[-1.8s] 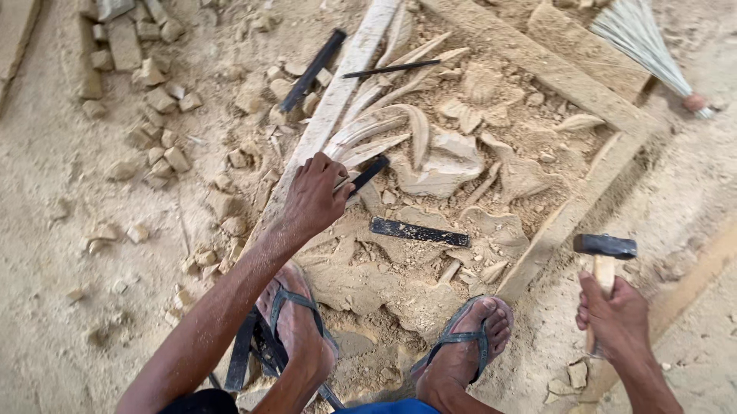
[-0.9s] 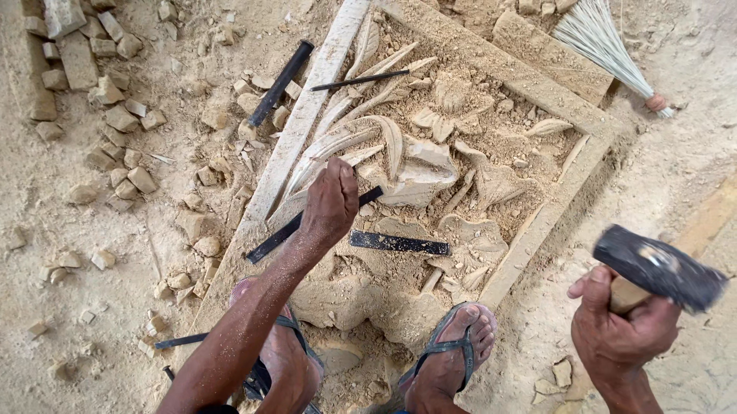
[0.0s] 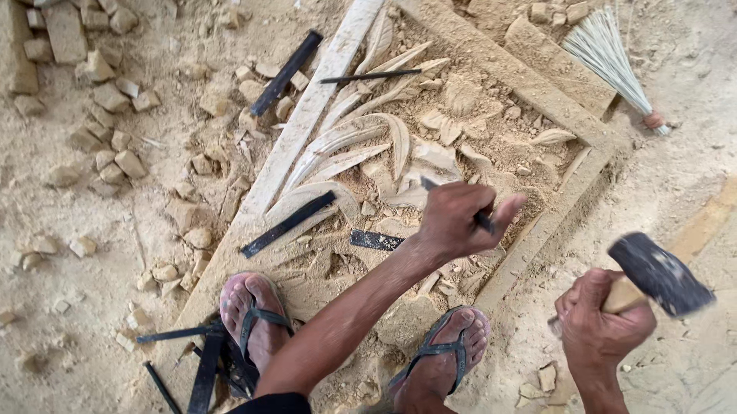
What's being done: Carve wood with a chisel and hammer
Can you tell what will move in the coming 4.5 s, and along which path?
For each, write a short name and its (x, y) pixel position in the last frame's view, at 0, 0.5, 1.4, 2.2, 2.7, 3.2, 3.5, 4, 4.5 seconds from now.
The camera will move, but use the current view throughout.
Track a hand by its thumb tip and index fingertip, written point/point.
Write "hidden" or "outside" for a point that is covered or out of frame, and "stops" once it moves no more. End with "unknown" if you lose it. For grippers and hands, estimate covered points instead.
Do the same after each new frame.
small sledge hammer with wooden handle: (645, 284) (568, 258) (510, 201) (579, 242) (558, 244) (563, 252) (578, 262) (612, 285) (580, 258)
flat dark steel chisel: (458, 205) (453, 177) (435, 170) (480, 179) (465, 177) (442, 173) (456, 178) (455, 182) (449, 181)
left hand: (520, 206)/(485, 223) (495, 159)/(482, 186) (482, 160)/(474, 171) (539, 177)/(515, 185) (519, 172)/(498, 186) (487, 156)/(469, 185) (507, 168)/(484, 196) (508, 187)/(486, 192) (494, 201)/(479, 200)
right hand: (594, 263)/(581, 305) (560, 255)/(538, 277) (526, 221)/(533, 244) (546, 241)/(532, 260) (543, 246)/(521, 268) (531, 256)/(531, 293) (542, 257)/(540, 270) (593, 292)/(557, 269) (542, 244)/(525, 265)

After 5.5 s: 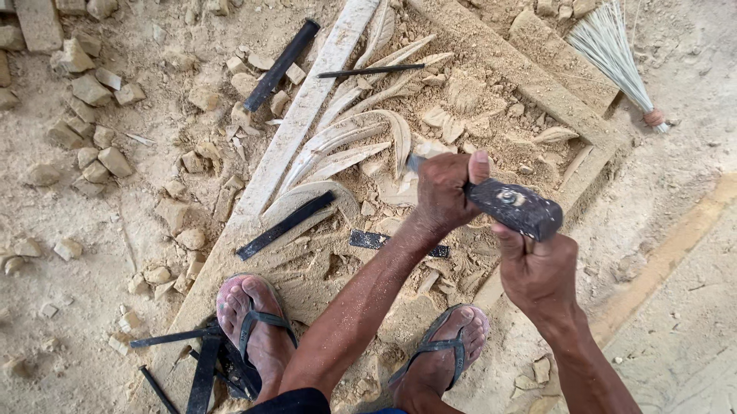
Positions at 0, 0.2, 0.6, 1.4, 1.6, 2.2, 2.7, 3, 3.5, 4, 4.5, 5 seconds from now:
small sledge hammer with wooden handle: (519, 219) (550, 244) (598, 267) (568, 235) (543, 207) (556, 258) (533, 223) (571, 258) (547, 233) (584, 247) (566, 277) (541, 257)
flat dark steel chisel: (441, 176) (458, 188) (448, 181) (450, 178) (462, 173) (455, 180) (461, 182) (457, 184) (478, 185) (493, 188) (460, 189) (454, 182)
left hand: (497, 176)/(482, 186) (501, 190)/(488, 191) (491, 165)/(482, 179) (493, 158)/(479, 186) (508, 161)/(494, 191) (486, 157)/(478, 189) (506, 168)/(494, 199) (495, 163)/(483, 192) (524, 171)/(505, 188) (545, 189)/(515, 201) (508, 179)/(484, 202) (506, 181)/(488, 198)
right hand: (505, 227)/(504, 240) (527, 241)/(519, 273) (555, 263)/(538, 276) (538, 233)/(515, 246) (536, 227)/(516, 249) (535, 254)/(521, 274) (525, 235)/(508, 257) (540, 253)/(520, 276) (536, 240)/(511, 268) (552, 239)/(538, 260) (522, 269)/(519, 282) (512, 265)/(510, 280)

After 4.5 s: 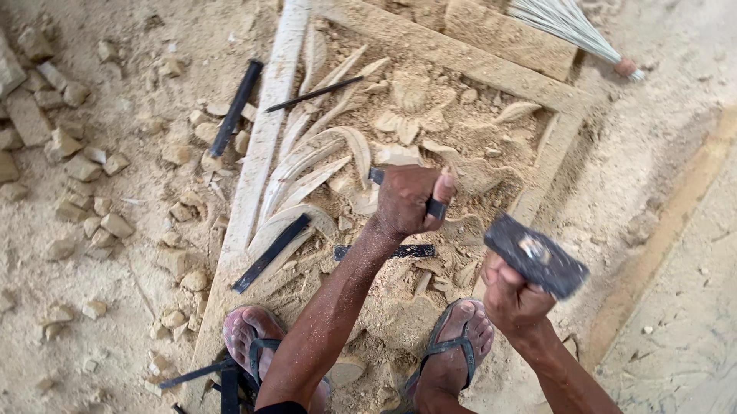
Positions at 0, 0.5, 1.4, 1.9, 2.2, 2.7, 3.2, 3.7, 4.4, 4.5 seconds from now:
small sledge hammer with wooden handle: (532, 261) (506, 243) (499, 195) (547, 217) (547, 214) (555, 208) (517, 203) (491, 184) (487, 204) (488, 194)
flat dark steel chisel: (408, 192) (408, 184) (403, 180) (423, 188) (423, 186) (421, 186) (418, 188) (403, 184) stops
left hand: (450, 174)/(436, 199) (455, 175)/(445, 193) (458, 170)/(450, 190) (473, 168)/(461, 187) (476, 166)/(463, 184) (471, 166)/(459, 185) (473, 177)/(465, 192) (460, 171)/(454, 182) (464, 173)/(453, 193) (464, 174)/(452, 195)
right hand: (485, 260)/(490, 272) (470, 259)/(478, 273) (478, 213)/(480, 253) (530, 222)/(511, 253) (535, 217)/(513, 249) (535, 218)/(507, 243) (501, 217)/(491, 251) (473, 201)/(476, 234) (486, 222)/(474, 251) (476, 216)/(474, 247)

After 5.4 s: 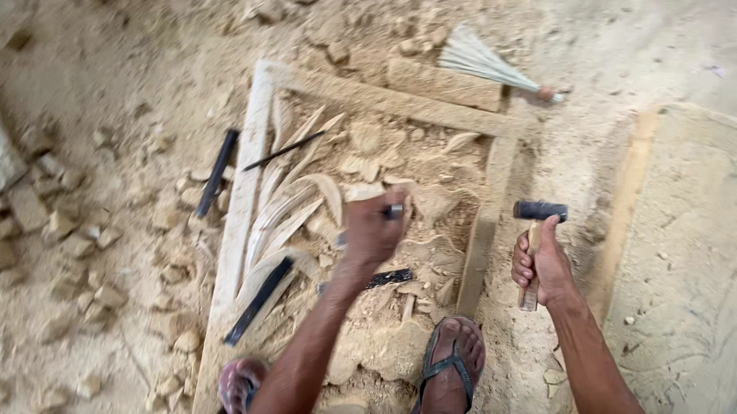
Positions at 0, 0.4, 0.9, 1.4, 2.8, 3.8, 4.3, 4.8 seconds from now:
small sledge hammer with wooden handle: (536, 233) (538, 250) (538, 250) (538, 250) (538, 250) (538, 250) (540, 245) (544, 239)
flat dark steel chisel: (370, 225) (295, 209) (243, 252) (268, 245) (271, 274) (221, 276) (279, 341) (279, 341)
small pale straw hand broom: (497, 67) (497, 67) (507, 60) (479, 81) (383, 199) (531, 118) stops
left hand: (400, 201)/(398, 223) (292, 191)/(299, 223) (242, 221)/(258, 254) (269, 212)/(280, 247) (277, 231)/(288, 258) (259, 241)/(247, 244) (302, 302)/(279, 288) (276, 287)/(269, 280)
right hand: (553, 214)/(520, 249) (556, 132)/(563, 139) (559, 85)/(572, 74) (515, 100)/(523, 95) (388, 200)/(385, 202) (514, 283)/(529, 289) (531, 269)/(549, 270) (527, 246)/(534, 250)

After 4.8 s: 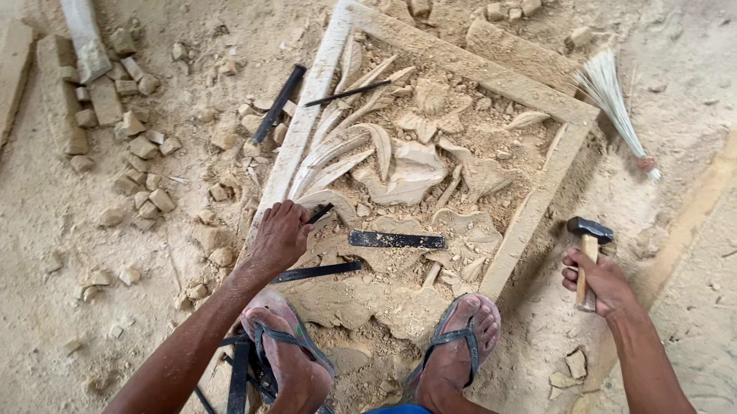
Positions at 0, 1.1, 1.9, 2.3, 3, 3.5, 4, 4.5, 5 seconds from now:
small sledge hammer with wooden handle: (590, 247) (585, 240) (536, 215) (519, 215) (517, 232) (516, 227) (522, 225) (568, 224) (539, 182)
flat dark steel chisel: (294, 228) (462, 183) (448, 181) (444, 183) (445, 191) (444, 184) (443, 183) (466, 183) (451, 169)
left hand: (311, 229)/(306, 220) (505, 200)/(501, 193) (492, 195)/(490, 192) (486, 198)/(489, 195) (491, 215)/(487, 208) (490, 208)/(486, 203) (485, 205)/(484, 198) (514, 199)/(510, 196) (492, 179)/(495, 176)
right hand: (568, 252)/(574, 257) (583, 234)/(548, 241) (537, 217)/(502, 233) (525, 219)/(492, 237) (523, 238)/(485, 256) (521, 235)/(483, 250) (523, 227)/(488, 242) (579, 228)/(532, 237) (553, 185)/(513, 208)

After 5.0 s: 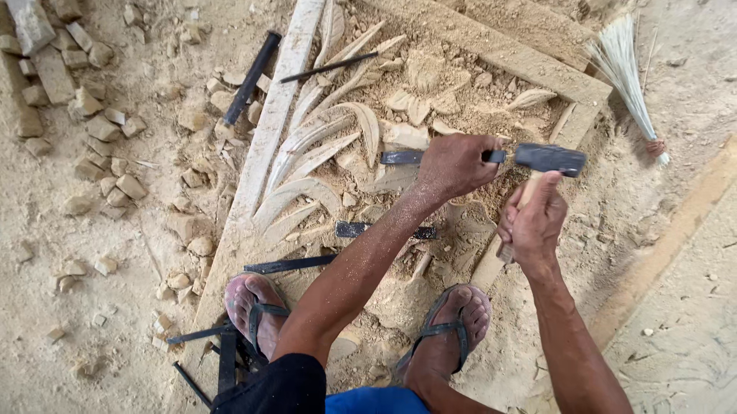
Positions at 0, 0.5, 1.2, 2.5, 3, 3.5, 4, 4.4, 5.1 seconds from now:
small sledge hammer with wooden handle: (542, 174) (535, 186) (536, 207) (548, 212) (501, 235) (488, 244) (530, 230) (514, 229) (513, 213)
flat dark steel chisel: (291, 263) (291, 263) (291, 263) (291, 263) (291, 263) (293, 271) (414, 182) (393, 166) (398, 171)
flat dark steel chisel: (443, 156) (434, 160) (445, 169) (436, 185) (243, 236) (237, 237) stops
left hand: (489, 164)/(492, 160) (483, 163)/(482, 164) (490, 182)/(490, 179) (482, 209)/(474, 205) (321, 244)/(302, 213) (356, 264)/(350, 254) (491, 179)/(473, 195) (473, 152)/(462, 169) (484, 149)/(472, 151)
right hand: (557, 175)/(511, 198) (543, 194)/(499, 210) (552, 219)/(501, 232) (545, 219)/(508, 237) (490, 242)/(479, 263) (467, 249)/(470, 274) (523, 232)/(494, 259) (511, 234)/(484, 253) (504, 215)/(487, 251)

